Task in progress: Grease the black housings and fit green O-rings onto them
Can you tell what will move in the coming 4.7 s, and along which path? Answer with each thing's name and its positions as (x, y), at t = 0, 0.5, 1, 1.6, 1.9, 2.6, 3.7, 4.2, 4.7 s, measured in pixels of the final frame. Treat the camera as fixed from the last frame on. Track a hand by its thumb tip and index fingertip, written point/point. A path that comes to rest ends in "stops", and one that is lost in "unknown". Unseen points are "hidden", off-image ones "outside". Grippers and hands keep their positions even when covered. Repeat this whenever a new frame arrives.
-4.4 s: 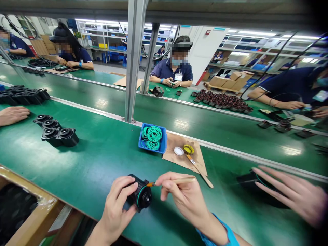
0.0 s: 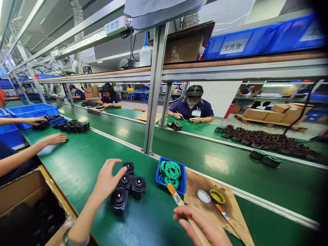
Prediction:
wooden-handled brush: hidden (200, 186) (181, 165) (189, 175) (176, 207) outside (199, 242) (196, 234) (193, 225)
black housing: (119, 200) (155, 233) (163, 240) (163, 238) (163, 236) (163, 238) (162, 238) (162, 239) outside
green O-ring: hidden hidden hidden (175, 189) (163, 230) (164, 237) (162, 237) (162, 240) outside
left hand: (124, 169)/(123, 164) outside/(148, 211) outside/(151, 220) outside/(154, 223) outside/(155, 222) outside/(157, 238) outside/(158, 218) outside/(159, 223) outside/(161, 229)

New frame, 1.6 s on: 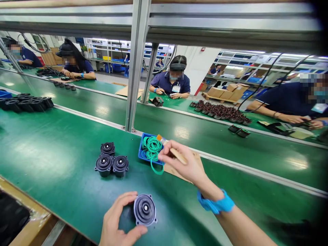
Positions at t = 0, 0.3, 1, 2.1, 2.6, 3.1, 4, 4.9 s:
wooden-handled brush: (172, 149) (158, 181) (168, 213) (178, 208) (175, 201) (175, 196) (174, 208) outside
black housing: (145, 210) (145, 209) (145, 210) (143, 209) (144, 209) (147, 217) (151, 225) (147, 214)
green O-ring: (157, 165) (145, 206) (145, 209) (143, 208) (144, 210) (146, 216) (151, 226) (149, 213)
left hand: (144, 227)/(136, 199) (145, 226)/(137, 198) (144, 225)/(139, 211) (150, 222)/(139, 193) (150, 226)/(141, 196) (153, 235)/(143, 202) (157, 237)/(148, 209) (156, 229)/(145, 201)
right hand: (159, 155)/(165, 156) (146, 191)/(152, 192) (157, 222)/(155, 223) (178, 197)/(168, 212) (170, 195)/(167, 217) (169, 191)/(163, 208) (165, 203)/(167, 226) (166, 244)/outside

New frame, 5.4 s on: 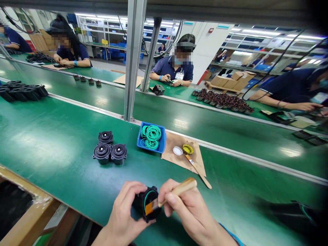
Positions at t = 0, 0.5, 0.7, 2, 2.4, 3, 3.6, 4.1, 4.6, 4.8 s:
wooden-handled brush: (170, 195) (172, 190) (167, 183) (195, 198) (150, 189) (303, 194) (215, 144) (207, 146) (206, 154) (205, 160)
black housing: (148, 204) (149, 204) (149, 205) (139, 197) (140, 199) (282, 199) (288, 203) stops
black housing: (119, 153) (119, 153) (119, 153) (119, 153) (119, 153) (120, 151) (141, 185) stops
green O-ring: (150, 204) (151, 205) (150, 206) (139, 197) (142, 199) (216, 200) (298, 202) stops
left hand: (153, 213)/(147, 192) (152, 212)/(148, 193) (154, 213)/(147, 193) (144, 216)/(136, 182) (132, 208)/(133, 179) (124, 153)/(127, 142) (143, 193)/(141, 169) unknown
right hand: (165, 194)/(165, 218) (167, 184)/(168, 209) (165, 179)/(167, 199) (187, 199)/(168, 195) (135, 228)/(140, 195) (264, 187)/(279, 191) (215, 138)/(199, 143) (200, 140)/(200, 139) (199, 150)/(195, 152) (201, 158)/(195, 158)

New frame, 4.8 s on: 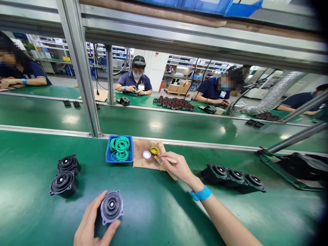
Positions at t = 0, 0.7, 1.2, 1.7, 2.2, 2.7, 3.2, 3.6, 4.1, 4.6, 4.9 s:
wooden-handled brush: (166, 159) (172, 156) (174, 152) (147, 168) (126, 145) (125, 153) (135, 203) (130, 200) (133, 208) (135, 215) (149, 193)
left hand: (114, 215)/(105, 194) (114, 215)/(105, 194) (114, 215)/(104, 194) (115, 219)/(105, 196) (118, 224)/(108, 196) (116, 224)/(105, 195) (119, 231)/(106, 197) (117, 224)/(109, 202) (115, 225)/(108, 215) (110, 222)/(114, 219) (120, 220)/(106, 197)
right hand: (163, 157)/(159, 159) (168, 152)/(166, 155) (173, 145)/(170, 150) (151, 157)/(146, 164) (118, 150)/(120, 150) (120, 154)/(122, 161) (121, 220)/(128, 220) (119, 227)/(126, 214) (122, 221)/(127, 223) (126, 225)/(126, 229) (151, 192)/(139, 202)

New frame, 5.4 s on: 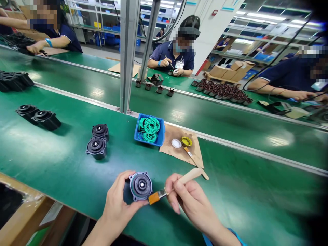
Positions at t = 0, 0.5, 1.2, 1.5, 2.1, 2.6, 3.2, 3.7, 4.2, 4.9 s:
wooden-handled brush: (175, 186) (174, 178) (171, 175) (181, 180) (174, 182) (152, 214) (202, 202) (153, 179) (199, 191) (176, 125)
black housing: (141, 187) (141, 188) (143, 198) (145, 199) (146, 198) (145, 195) (140, 189) (139, 190) (188, 199) (272, 197)
black housing: (97, 148) (97, 148) (97, 148) (97, 148) (97, 148) (97, 148) (97, 148) (97, 148) (97, 148) (127, 177)
green O-ring: (141, 186) (141, 188) (143, 197) (147, 201) (148, 200) (147, 196) (140, 189) (140, 191) (192, 200) (284, 195)
left hand: (146, 195)/(136, 175) (148, 198)/(137, 177) (149, 204)/(140, 183) (146, 202)/(143, 188) (144, 199)/(143, 187) (144, 199)/(142, 184) (143, 203)/(134, 178) (144, 194)/(133, 184) (112, 166)/(90, 144) (133, 181)/(125, 161)
right hand: (173, 178)/(166, 193) (170, 170)/(164, 185) (167, 173)/(163, 191) (169, 175)/(168, 197) (159, 181)/(160, 200) (148, 228)/(150, 231) (194, 207)/(174, 203) (133, 216)/(139, 175) (203, 220)/(185, 184) (167, 134)/(167, 130)

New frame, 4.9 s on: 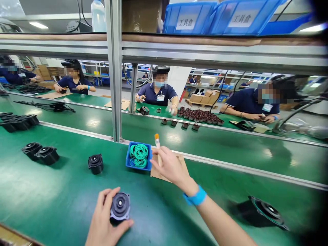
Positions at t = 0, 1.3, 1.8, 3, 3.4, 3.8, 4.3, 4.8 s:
wooden-handled brush: (159, 150) (137, 189) (135, 194) (138, 213) (154, 201) (163, 189) (150, 199) (153, 195)
black housing: (120, 206) (127, 214) (126, 213) (127, 216) (128, 216) (128, 218) stops
green O-ring: hidden (124, 210) (124, 211) (127, 215) (128, 216) stops
left hand: (126, 212)/(118, 189) (124, 229)/(117, 202) (128, 229)/(118, 204) (116, 222)/(118, 202) (126, 227)/(122, 219) (132, 233)/(122, 204) (133, 233)/(122, 206) (134, 237)/(123, 206)
right hand: (153, 159)/(153, 156) (127, 195)/(127, 199) (130, 230)/(126, 206) (136, 228)/(137, 232) (146, 213)/(142, 207) (164, 184)/(156, 191) (145, 191)/(145, 212) (148, 189)/(149, 213)

